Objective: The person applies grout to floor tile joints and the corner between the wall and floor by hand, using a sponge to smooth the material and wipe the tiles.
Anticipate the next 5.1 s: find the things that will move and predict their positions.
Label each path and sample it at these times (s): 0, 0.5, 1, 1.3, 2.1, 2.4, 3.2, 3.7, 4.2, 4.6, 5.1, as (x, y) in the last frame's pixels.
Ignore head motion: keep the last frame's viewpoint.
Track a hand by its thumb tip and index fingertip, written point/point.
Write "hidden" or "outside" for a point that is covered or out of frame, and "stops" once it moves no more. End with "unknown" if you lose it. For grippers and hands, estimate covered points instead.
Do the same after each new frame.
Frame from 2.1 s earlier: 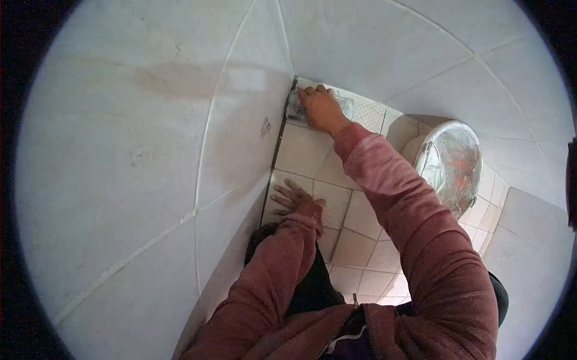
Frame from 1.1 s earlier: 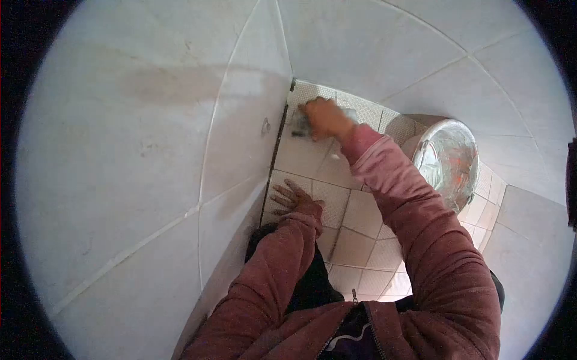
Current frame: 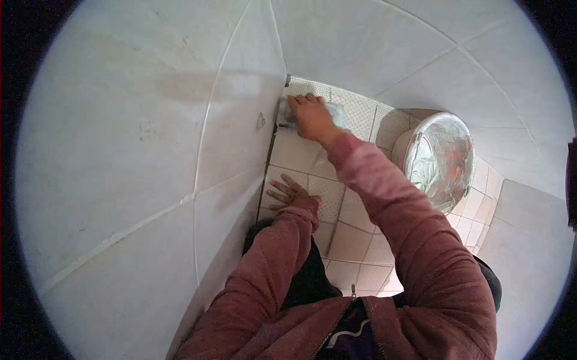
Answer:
dark gray rectangular grout sponge: (311, 114) (311, 117) (343, 161) stops
right hand: (301, 124)/(296, 106) (301, 126)/(299, 102) (354, 154)/(345, 147) (363, 158)/(371, 139) (428, 186)/(423, 182) (428, 193)/(431, 187) (435, 186)/(436, 183) (409, 145)/(399, 140) (297, 104)/(294, 85) (298, 99)/(295, 89) (296, 104)/(295, 86)

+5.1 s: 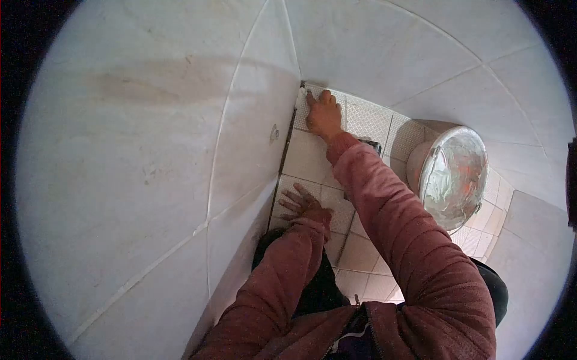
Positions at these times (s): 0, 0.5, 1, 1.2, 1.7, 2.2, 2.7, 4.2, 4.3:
right hand: (311, 113)/(309, 93) (311, 108)/(307, 92) (314, 110)/(307, 95) (313, 107)/(303, 90) (314, 111)/(306, 93) (314, 108)/(307, 90) (313, 103)/(307, 86) (303, 88)/(305, 85) (308, 90)/(310, 83)

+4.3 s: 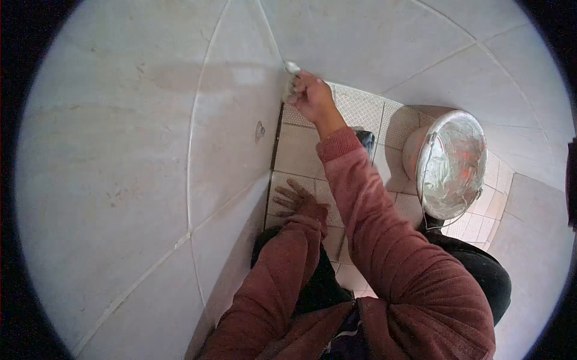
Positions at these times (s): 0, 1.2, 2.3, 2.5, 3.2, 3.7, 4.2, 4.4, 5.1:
right hand: (293, 82)/(294, 75) (289, 84)/(288, 87) (287, 95)/(293, 86) (292, 96)/(294, 86) (290, 107)/(289, 97) (290, 101)/(292, 83) (296, 99)/(295, 80) (293, 100)/(290, 83) (296, 94)/(293, 80)

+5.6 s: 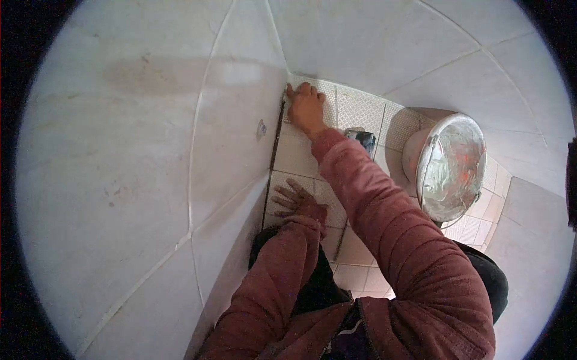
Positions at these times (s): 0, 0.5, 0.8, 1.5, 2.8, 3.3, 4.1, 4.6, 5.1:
left hand: (326, 205)/(287, 180) (321, 204)/(287, 180) (325, 205)/(287, 181) (323, 204)/(286, 180) (319, 202)/(286, 181) (295, 189)/(282, 178) (309, 206)/(280, 190) (318, 235)/(273, 215) (317, 233)/(272, 214)
right hand: (295, 105)/(290, 86) (299, 105)/(295, 92) (308, 111)/(307, 105) (309, 114)/(299, 98) (329, 106)/(318, 93) (447, 179)/(441, 176) (440, 185)/(433, 179) (305, 133)/(299, 121) (300, 129)/(292, 116)

